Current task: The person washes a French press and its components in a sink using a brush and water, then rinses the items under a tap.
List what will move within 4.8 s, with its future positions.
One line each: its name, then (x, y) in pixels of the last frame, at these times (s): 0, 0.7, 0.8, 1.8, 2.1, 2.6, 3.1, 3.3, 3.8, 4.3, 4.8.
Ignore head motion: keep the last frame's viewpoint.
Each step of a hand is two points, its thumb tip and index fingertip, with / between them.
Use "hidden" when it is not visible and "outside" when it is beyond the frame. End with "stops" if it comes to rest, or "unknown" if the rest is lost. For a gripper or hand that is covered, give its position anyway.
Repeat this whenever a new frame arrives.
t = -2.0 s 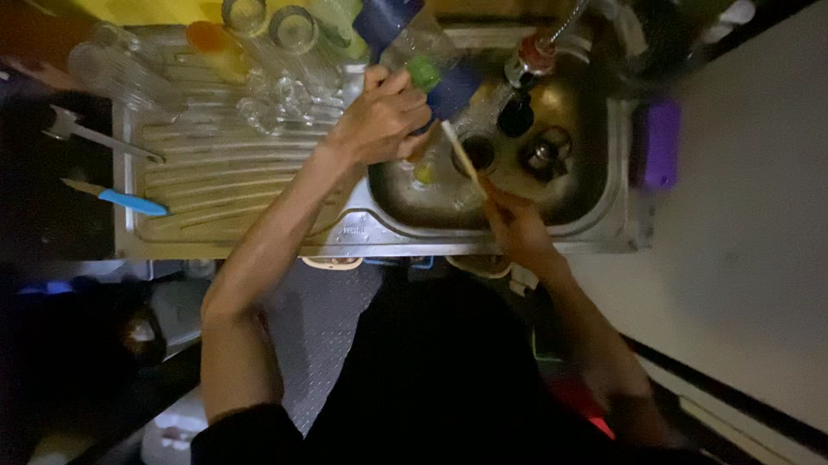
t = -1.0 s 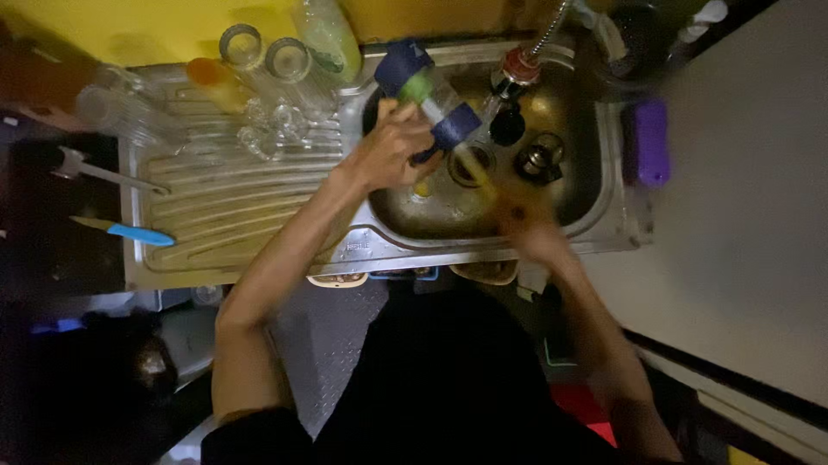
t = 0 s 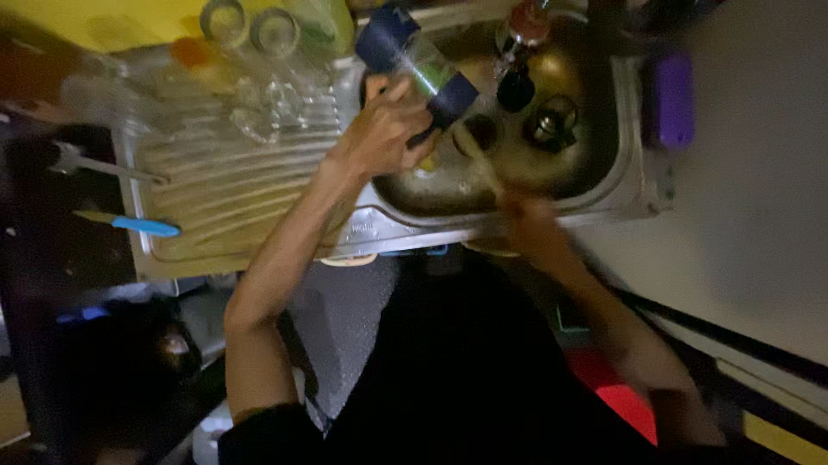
blue-trimmed French press jug: (415, 66) (443, 61) (451, 72) (430, 124) (473, 107) (442, 74) (445, 81) stops
long bottle brush with green sponge head: (475, 155) (480, 167) (519, 160) (674, 178) (655, 149) (654, 168) (655, 179) (653, 185) (648, 197) (622, 213) (602, 211)
black-framed glass French press: (552, 124) (552, 124) (552, 124) (552, 124) (552, 124) (552, 124) (552, 124) (552, 124) (550, 123) (510, 106) (507, 114)
left hand: (434, 141)/(421, 135) (452, 135)/(440, 133) (460, 135)/(447, 133) (384, 123)/(401, 129) (446, 110)/(453, 125) (432, 99)/(429, 94) (419, 101)/(412, 98) (441, 130)/(417, 119) (553, 141)/(554, 141) (474, 103)/(477, 113) (496, 129)/(486, 134)
right hand: (514, 205)/(505, 190) (524, 222)/(517, 207) (533, 216)/(529, 208) (683, 246)/(679, 221) (658, 205)/(645, 186) (661, 194)/(646, 171) (664, 206)/(648, 185) (662, 209)/(640, 194) (649, 222)/(632, 209) (626, 242)/(626, 211) (603, 242)/(604, 215)

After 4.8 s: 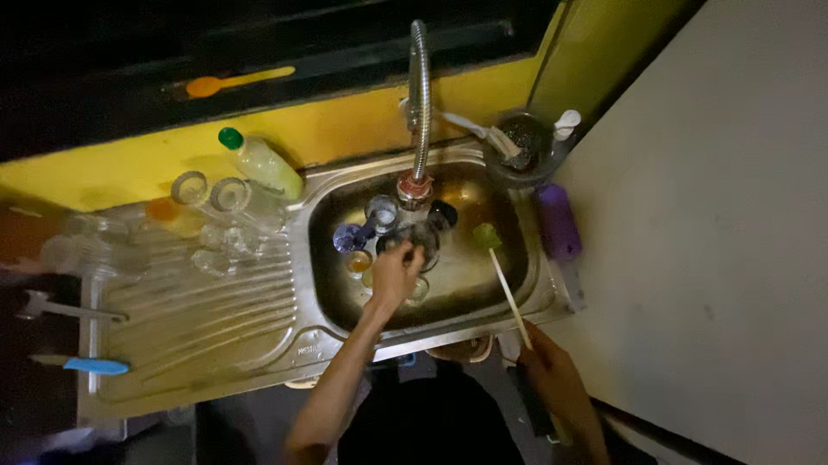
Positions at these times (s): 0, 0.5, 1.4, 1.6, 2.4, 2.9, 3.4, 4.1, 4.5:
long bottle brush with green sponge head: (516, 316) (500, 323) (446, 316) (451, 291) (446, 280) (436, 293) (420, 313) (538, 294) (521, 247)
black-framed glass French press: (414, 245) (417, 247) (408, 246) (391, 233) (384, 232) (405, 247) (388, 251) (400, 254) (412, 238)
left hand: (421, 252)/(415, 256) (422, 282)/(426, 275) (416, 287)/(420, 284) (409, 275)/(404, 272) (406, 266)/(400, 263) (402, 273)/(386, 279) (389, 274)/(374, 282) (375, 240)/(370, 245) (394, 229)/(400, 229)
right hand: (521, 345)/(520, 319) (516, 360)/(512, 322) (473, 348)/(464, 318) (480, 349)/(471, 330) (476, 330)/(461, 311) (442, 315)/(437, 296) (464, 345)/(442, 316) (558, 349)/(544, 308) (579, 132)/(550, 136)

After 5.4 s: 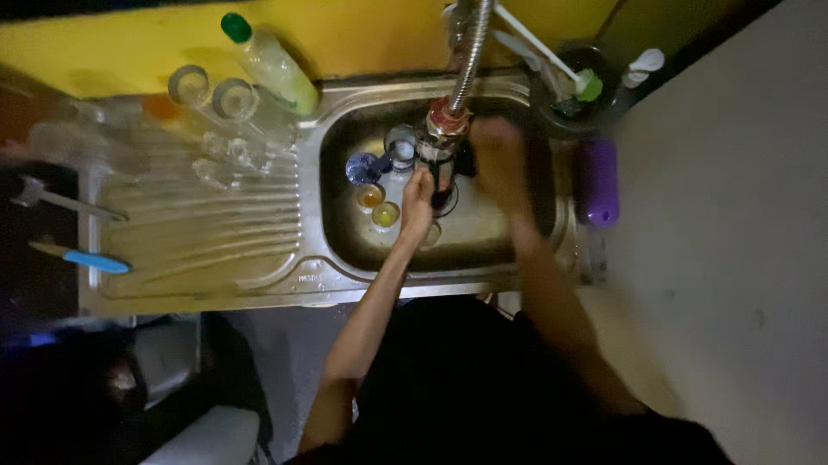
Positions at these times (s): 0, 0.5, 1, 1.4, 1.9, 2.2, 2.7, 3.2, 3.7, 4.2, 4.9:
black-framed glass French press: (437, 165) (449, 161) (452, 195) (459, 173) (481, 161) (448, 179) (445, 166) (455, 183) (475, 199) (468, 193) (461, 201)
left hand: (432, 171)/(433, 186) (434, 197)/(433, 192) (461, 127)/(460, 93) (440, 122)/(450, 111) (434, 151)/(439, 154) (424, 137)/(429, 125) (389, 151)/(390, 144) (375, 183)/(377, 170) (361, 209)/(359, 201) (390, 193)/(396, 186) (456, 151)/(453, 143)
right hand: (488, 125)/(483, 125) (448, 182)/(444, 194) (460, 198)/(461, 205) (473, 191)/(475, 194) (485, 186)/(485, 191) (473, 185)/(471, 191) (454, 186)/(453, 193) (469, 192)/(469, 201) (448, 197)/(457, 202) (509, 166)/(509, 175) (491, 161)/(472, 163)

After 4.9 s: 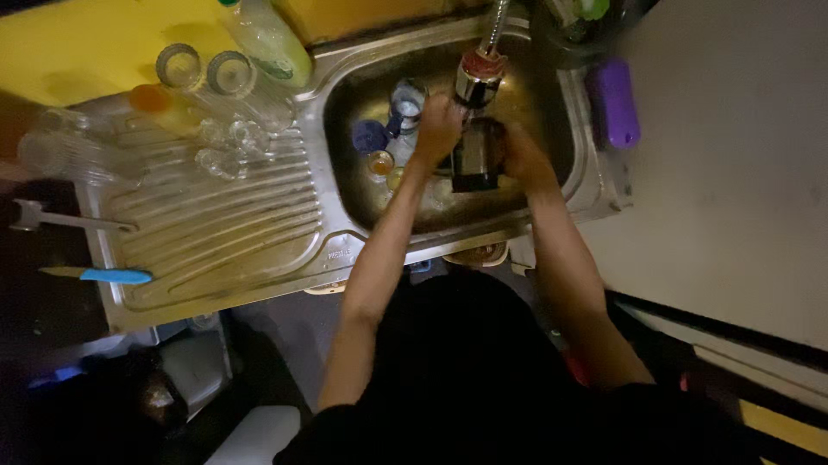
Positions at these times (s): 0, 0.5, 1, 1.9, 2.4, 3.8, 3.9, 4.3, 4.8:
black-framed glass French press: (476, 152) (466, 135) (452, 132) (471, 130) (480, 136) (465, 139) (457, 139) (468, 131) (500, 135)
left hand: (464, 101)/(458, 93) (440, 91)/(438, 88) (427, 124)/(430, 109) (483, 103)/(477, 55) (502, 96)/(489, 47) (403, 163)/(405, 152) (401, 167)/(401, 157) (395, 176)/(393, 161) (380, 184)/(379, 172)
right hand: (502, 105)/(483, 111) (505, 106)/(490, 112) (479, 128)/(472, 131) (481, 148)/(472, 150) (478, 153)/(470, 155) (480, 163)/(475, 159) (482, 161)/(477, 156) (501, 163)/(495, 147) (469, 156)/(484, 154)

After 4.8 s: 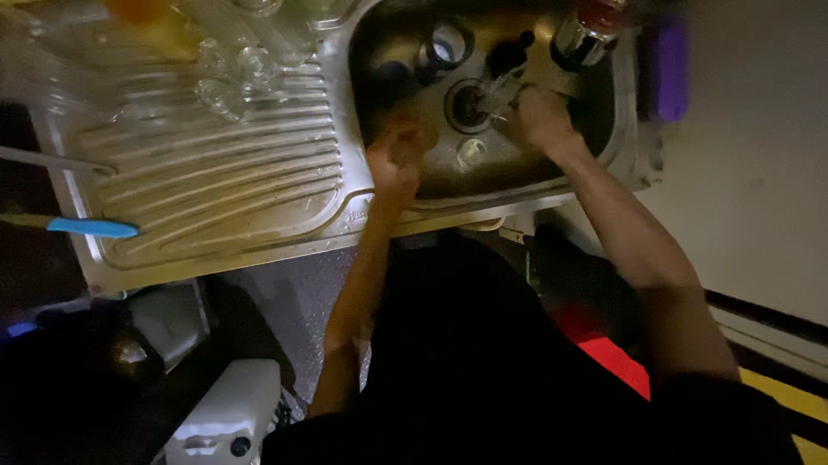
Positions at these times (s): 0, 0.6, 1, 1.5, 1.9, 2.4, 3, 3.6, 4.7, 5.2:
black-framed glass French press: (541, 96) (542, 102) (538, 94) (502, 82) (505, 95) (503, 98) (494, 94) (497, 99) (502, 94) (512, 113)
left hand: (416, 141)/(416, 127) (480, 114)/(472, 81) (550, 111)/(546, 46) (515, 112)/(496, 47) (508, 122)/(506, 56) (493, 122)/(488, 72) (471, 113)/(467, 93) (471, 109)/(471, 96) (461, 124)/(462, 117) (433, 132)/(434, 120)
right hand: (503, 117)/(519, 116) (537, 169)/(540, 168) (517, 149)/(507, 133) (543, 108)/(547, 93) (533, 102)/(527, 71) (548, 89)/(536, 77) (518, 114)/(508, 115) (512, 114)/(501, 126) (502, 130)/(512, 116) (518, 114)/(516, 123)

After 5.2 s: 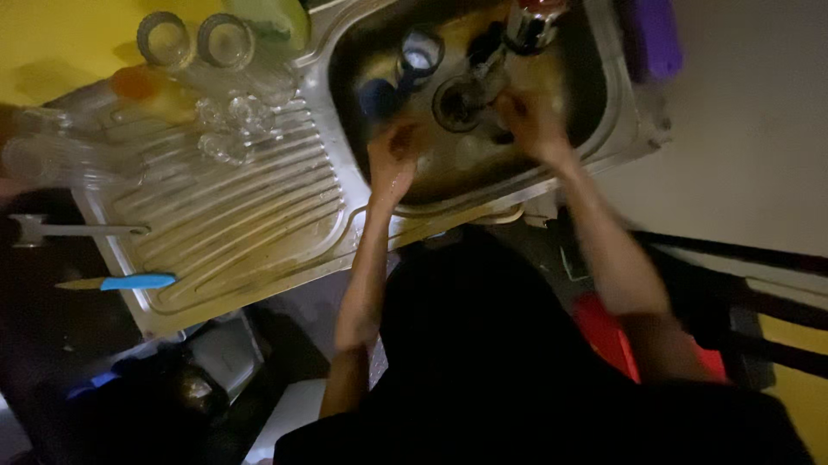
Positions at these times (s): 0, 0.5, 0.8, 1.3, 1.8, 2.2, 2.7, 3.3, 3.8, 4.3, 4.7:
blue-trimmed French press jug: (419, 54) (419, 54) (419, 54) (419, 54) (419, 54) (419, 54) (426, 50) (481, 68) (515, 89) (526, 37) (468, 77)
black-framed glass French press: (498, 101) (537, 82) (496, 114) (421, 125) (230, 185) (188, 219) (198, 223) stops
left hand: (421, 136)/(419, 124) (427, 147)/(426, 136) (448, 147)/(435, 131) (428, 162)/(372, 128) (276, 203)/(195, 171) (206, 217)/(137, 198) (219, 214)/(126, 215) (368, 173)/(366, 169) (457, 140)/(452, 124) (459, 144)/(457, 133) (448, 146)/(446, 137)
right hand: (503, 101)/(504, 110) (499, 112)/(500, 101) (505, 91)/(511, 109) (472, 109)/(470, 123) (461, 140)/(463, 144) (436, 116)/(440, 110) (419, 70)/(421, 79) (496, 97)/(489, 114) (513, 121)/(516, 124) (530, 78)/(533, 57) (510, 94)/(507, 100)

